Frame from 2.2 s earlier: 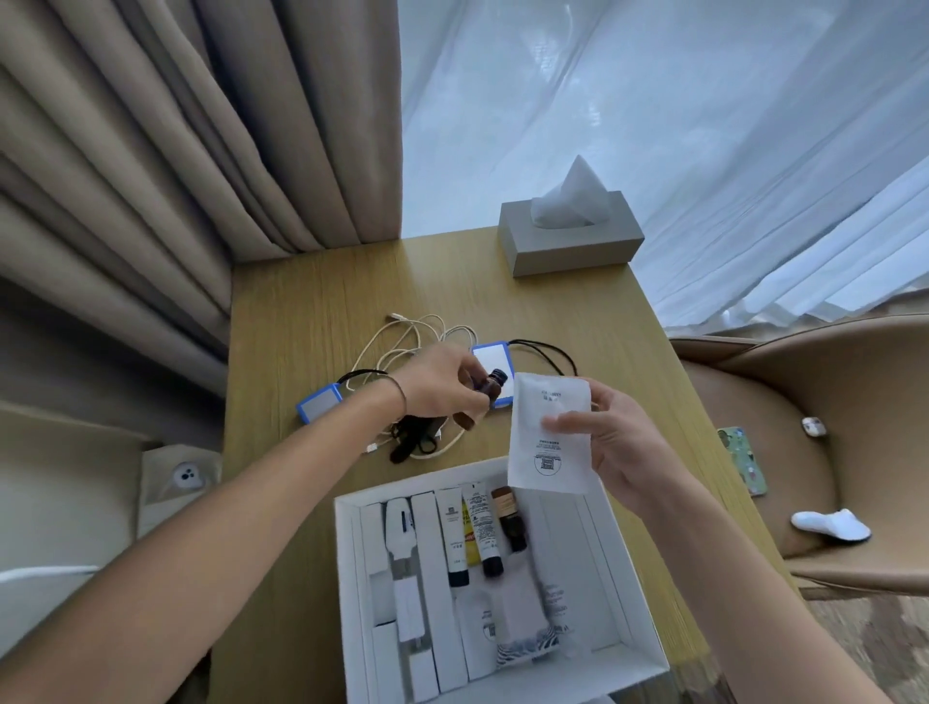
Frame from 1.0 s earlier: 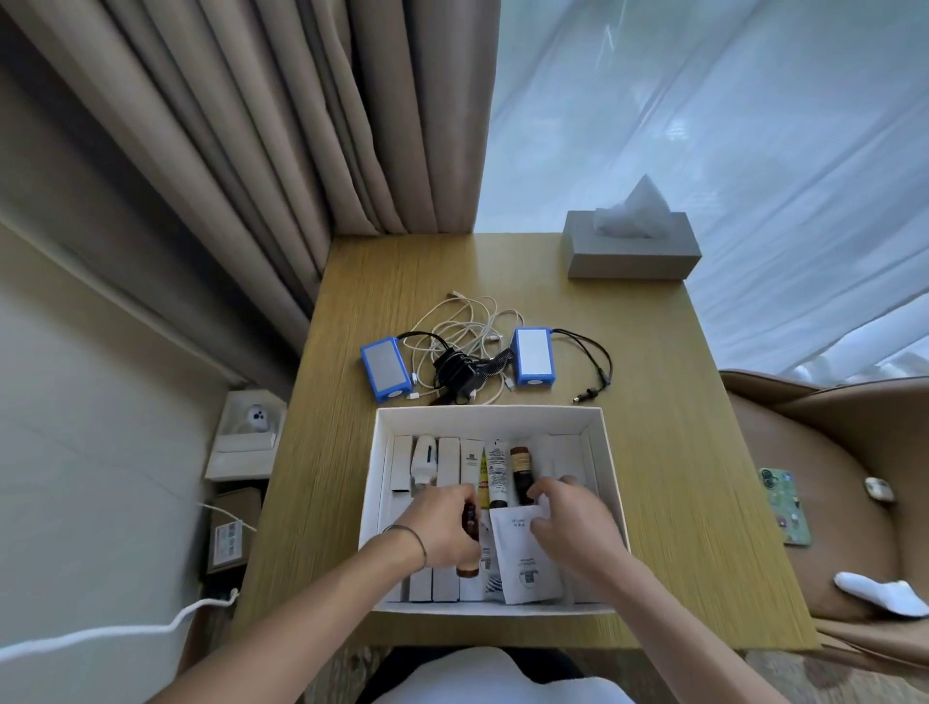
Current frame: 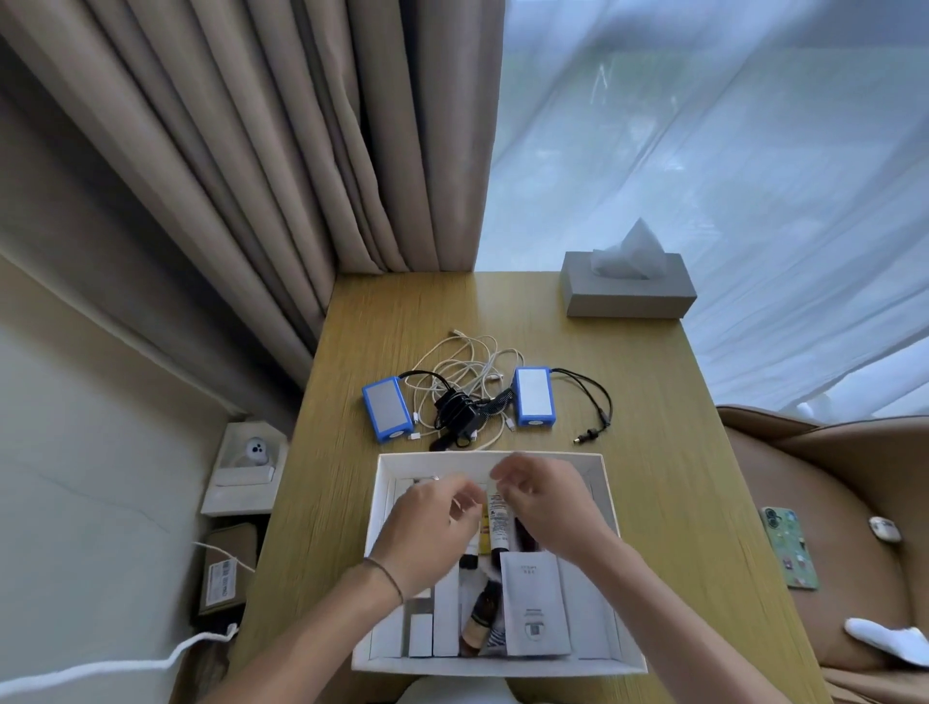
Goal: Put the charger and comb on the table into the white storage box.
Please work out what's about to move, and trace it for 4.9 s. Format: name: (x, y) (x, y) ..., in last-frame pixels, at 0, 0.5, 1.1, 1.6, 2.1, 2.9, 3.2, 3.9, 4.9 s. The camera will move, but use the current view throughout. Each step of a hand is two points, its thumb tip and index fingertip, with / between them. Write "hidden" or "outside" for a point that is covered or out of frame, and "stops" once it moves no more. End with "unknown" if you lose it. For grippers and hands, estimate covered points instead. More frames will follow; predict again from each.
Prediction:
black comb: (486, 409) (486, 409) (465, 427) (487, 388) (512, 498) (460, 561) stops
blue battery pack with black lead: (388, 408) (388, 408) (394, 417) (401, 417) (387, 413) (342, 357) (396, 398) (491, 519) (512, 499)
left hand: (476, 503)/(486, 499) (414, 410)/(422, 407) (371, 410)/(367, 397) (410, 399)/(361, 376) (398, 399)/(371, 386) (352, 354)/(326, 311) (407, 405)/(390, 351) (507, 532)/(515, 464) (501, 499)/(501, 494)
right hand: (507, 480)/(491, 476) (502, 401)/(492, 390) (508, 414)/(510, 411) (521, 384)/(528, 397) (533, 462)/(530, 467) (498, 461)/(489, 469) (524, 360)/(498, 347) (555, 509)/(530, 514) (545, 583)/(530, 585)

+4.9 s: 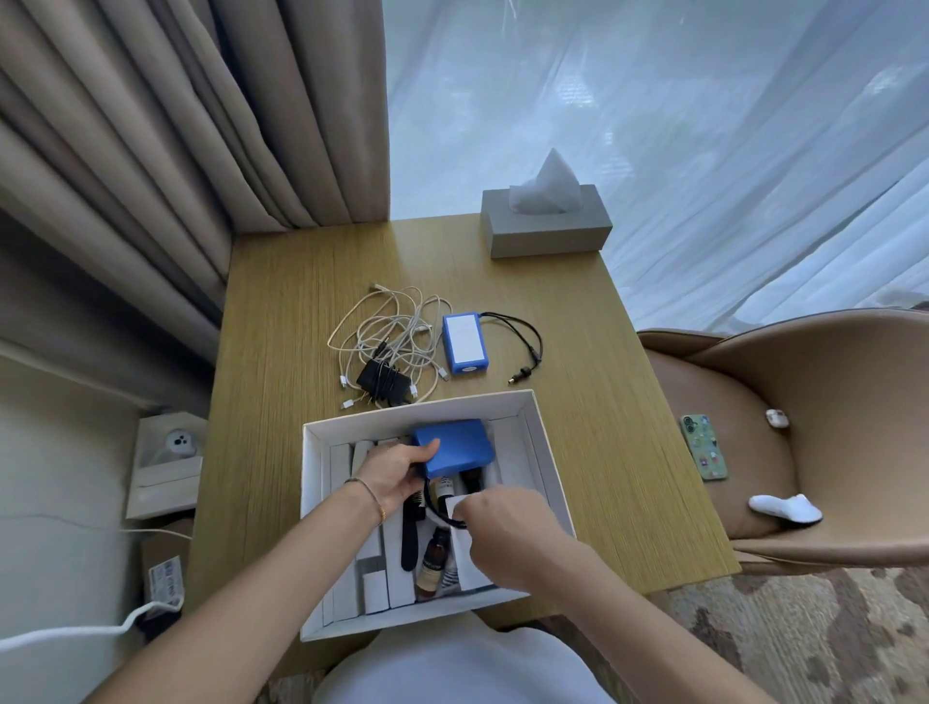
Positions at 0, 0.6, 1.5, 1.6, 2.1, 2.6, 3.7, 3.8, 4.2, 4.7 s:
blue battery pack with black lead: (464, 341) (464, 341) (464, 341) (464, 341) (464, 341) (468, 342) (416, 376) (407, 400) (404, 497) (451, 539)
left hand: (440, 449)/(440, 443) (436, 455)/(439, 441) (432, 443)/(440, 424) (437, 426)/(451, 413) (464, 343)/(453, 314) (491, 347)/(455, 303) (406, 412)/(412, 361) (364, 417)/(391, 403) (409, 474)/(430, 476) (442, 519)/(440, 495)
right hand: (489, 520)/(475, 524) (451, 514)/(458, 518) (506, 480)/(480, 462) (503, 447)/(473, 428) (524, 349)/(505, 337) (536, 359)/(520, 347) (417, 306)/(429, 343) (408, 342)/(421, 376) (438, 492)/(446, 508) (490, 489)/(499, 502)

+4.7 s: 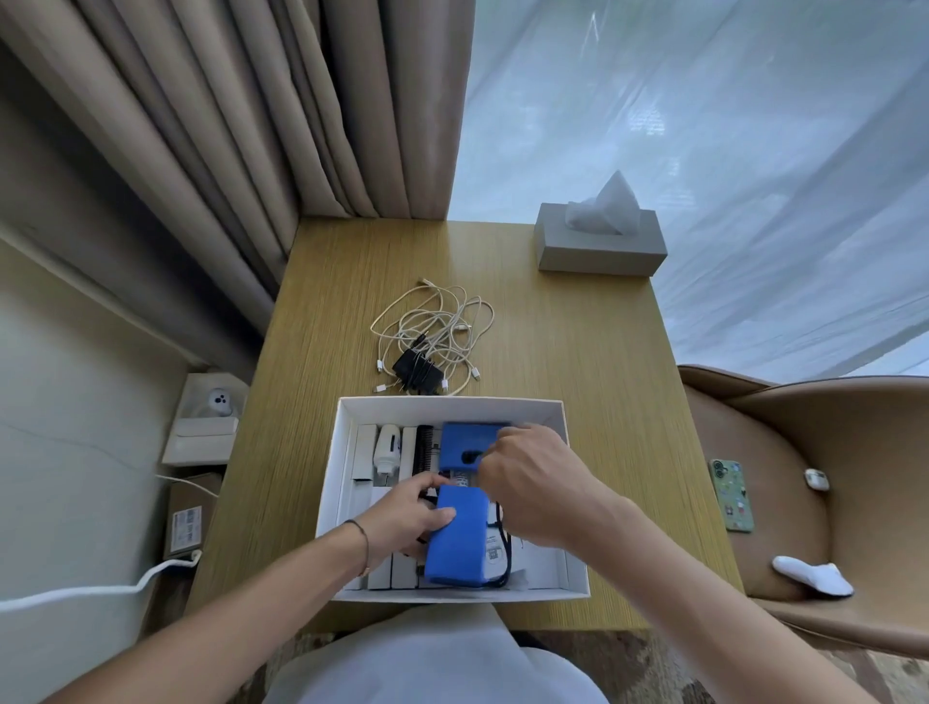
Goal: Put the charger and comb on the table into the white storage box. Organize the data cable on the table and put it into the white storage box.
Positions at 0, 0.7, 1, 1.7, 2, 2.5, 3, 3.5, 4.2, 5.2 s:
blue battery pack with black lead: (459, 534) (488, 545) stops
black power adapter: (418, 372) (418, 372) (418, 372) (425, 377) (433, 385) (418, 345) (400, 312) (390, 319) (416, 395) (440, 462)
left hand: (455, 511)/(456, 488) (481, 524)/(475, 485) (467, 479)/(470, 457) (423, 361)/(409, 334) (445, 380)/(420, 347) (413, 332)/(414, 329) (391, 301)/(417, 311) (389, 322)/(404, 314) (421, 376)/(449, 376) (442, 430)/(448, 437)
right hand: (507, 489)/(514, 501) (533, 501)/(537, 506) (508, 457)/(501, 457) (473, 357)/(454, 357) (482, 363)/(464, 363) (477, 361)/(464, 354) (404, 365)/(396, 322) (418, 330)/(409, 363) (452, 382)/(456, 394) (465, 493)/(448, 444)

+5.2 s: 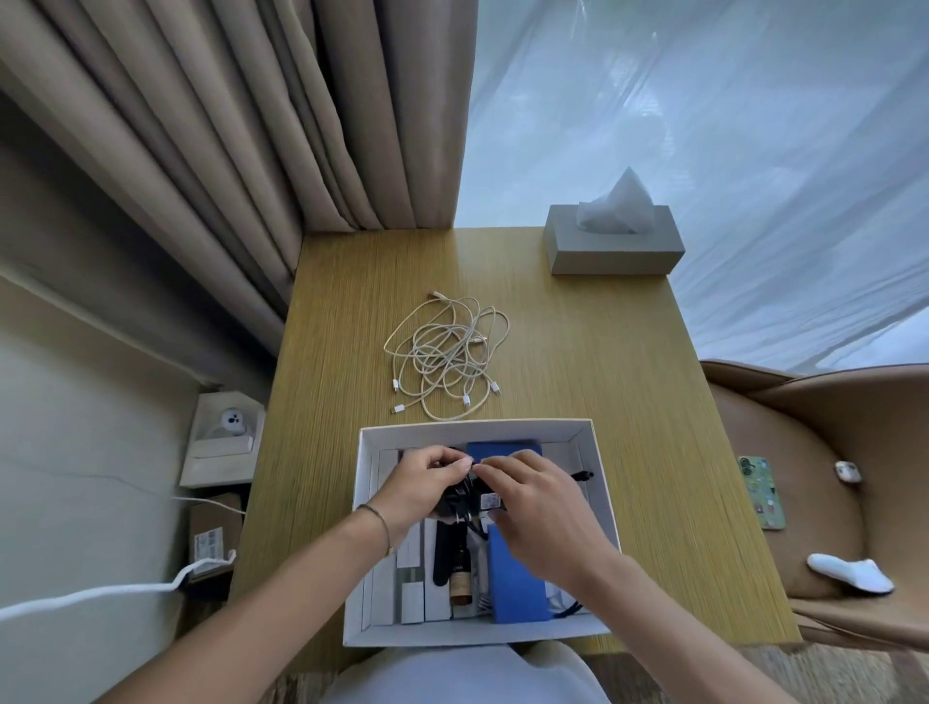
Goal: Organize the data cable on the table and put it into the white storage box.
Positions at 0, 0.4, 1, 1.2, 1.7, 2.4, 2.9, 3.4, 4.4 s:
black power adapter: (470, 494) (504, 501) (502, 497) stops
white data cable: (428, 356) (428, 356) (428, 356) (428, 356) (428, 356) (442, 351) (418, 243) (289, 276) (401, 308)
left hand: (469, 458)/(475, 463) (490, 460)/(497, 478) (491, 484)/(478, 482) (472, 463)/(470, 459) (434, 358)/(441, 364) (456, 326)/(446, 336) (409, 172)/(422, 204) (188, 131)/(200, 127) (393, 291)/(417, 334)
right hand: (498, 523)/(477, 473) (519, 513)/(520, 492) (520, 480)/(509, 458) (513, 460)/(501, 447) (501, 372)/(485, 369) (502, 365)/(482, 361) (380, 305)/(426, 198) (431, 282)/(435, 325) (475, 324)/(465, 355)

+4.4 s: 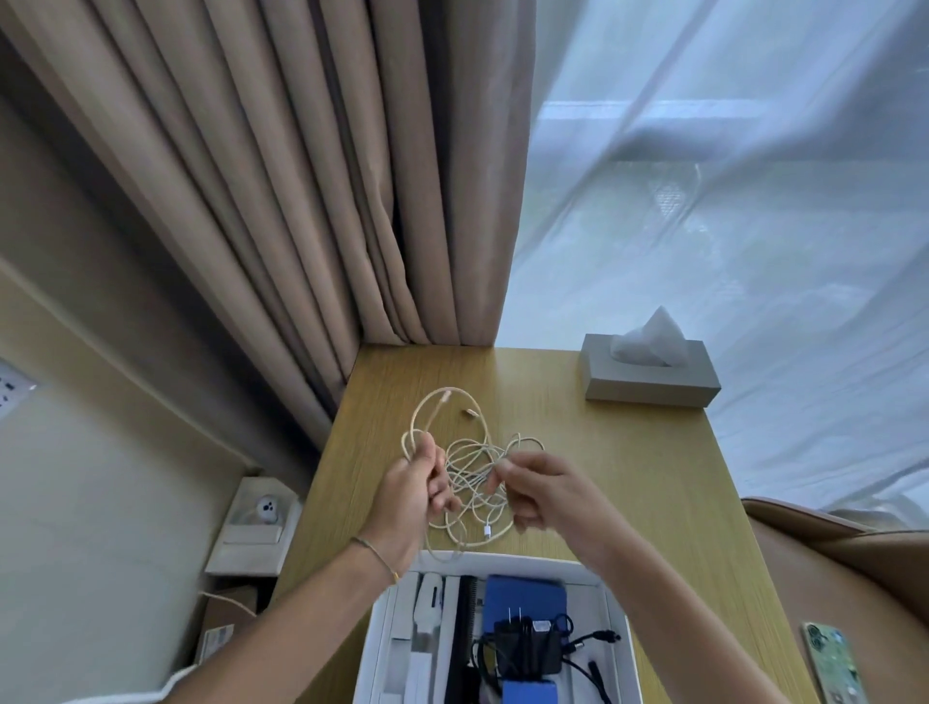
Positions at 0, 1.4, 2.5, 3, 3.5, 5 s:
white data cable: (436, 435) (430, 632) (451, 666) stops
long white data cable: (476, 486) (476, 486) (476, 486) (476, 486) (480, 468) (431, 398)
left hand: (428, 430)/(446, 470) (446, 636)/(446, 673) (457, 488)/(464, 489) (437, 492)/(430, 499) (483, 461)/(476, 480) (402, 371)/(423, 413)
right hand: (499, 467)/(488, 497) (519, 592)/(496, 600) (530, 488)/(510, 487) (514, 489)/(496, 486) (511, 476)/(501, 430) (527, 430)/(527, 453)

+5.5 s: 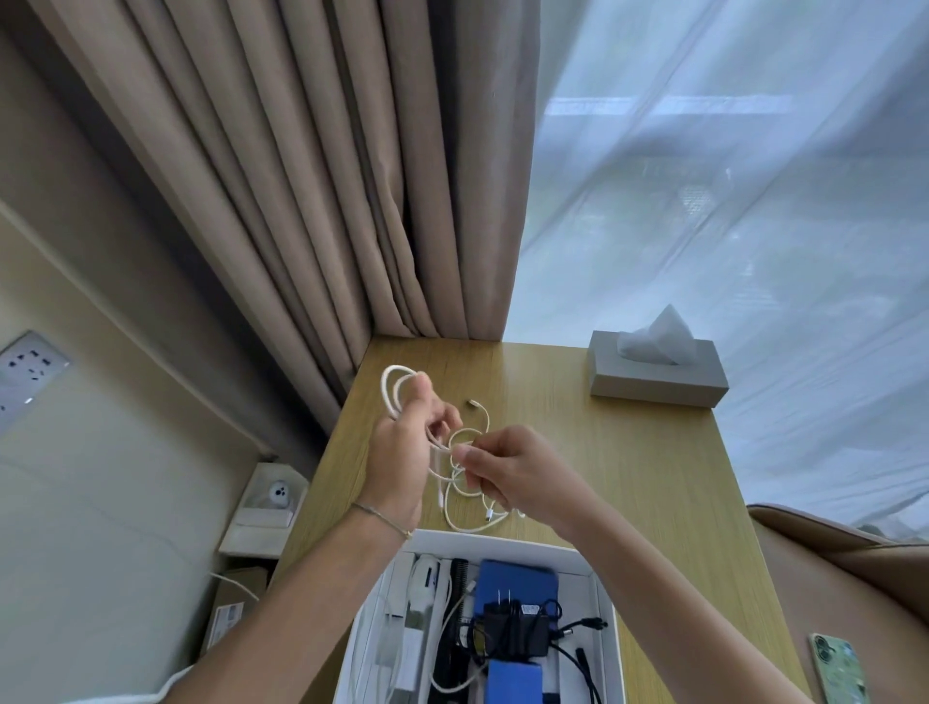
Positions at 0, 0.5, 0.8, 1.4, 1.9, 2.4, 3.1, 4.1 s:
long white data cable: (424, 428) (318, 435) (410, 420) (398, 418) (414, 446) (503, 479) (458, 616) (444, 673)
left hand: (421, 371)/(451, 424) (281, 365)/(287, 392) (411, 364)/(418, 417) (369, 361)/(367, 393) (449, 402)/(443, 438) (547, 509)/(531, 460) (459, 530)/(448, 591) (430, 632)/(441, 595)
right hand: (452, 446)/(470, 487) (588, 410)/(581, 431) (520, 399)/(515, 421) (523, 471)/(536, 499) (543, 416)/(537, 437) (520, 410)/(511, 417) (518, 581)/(497, 547) (465, 630)/(463, 643)

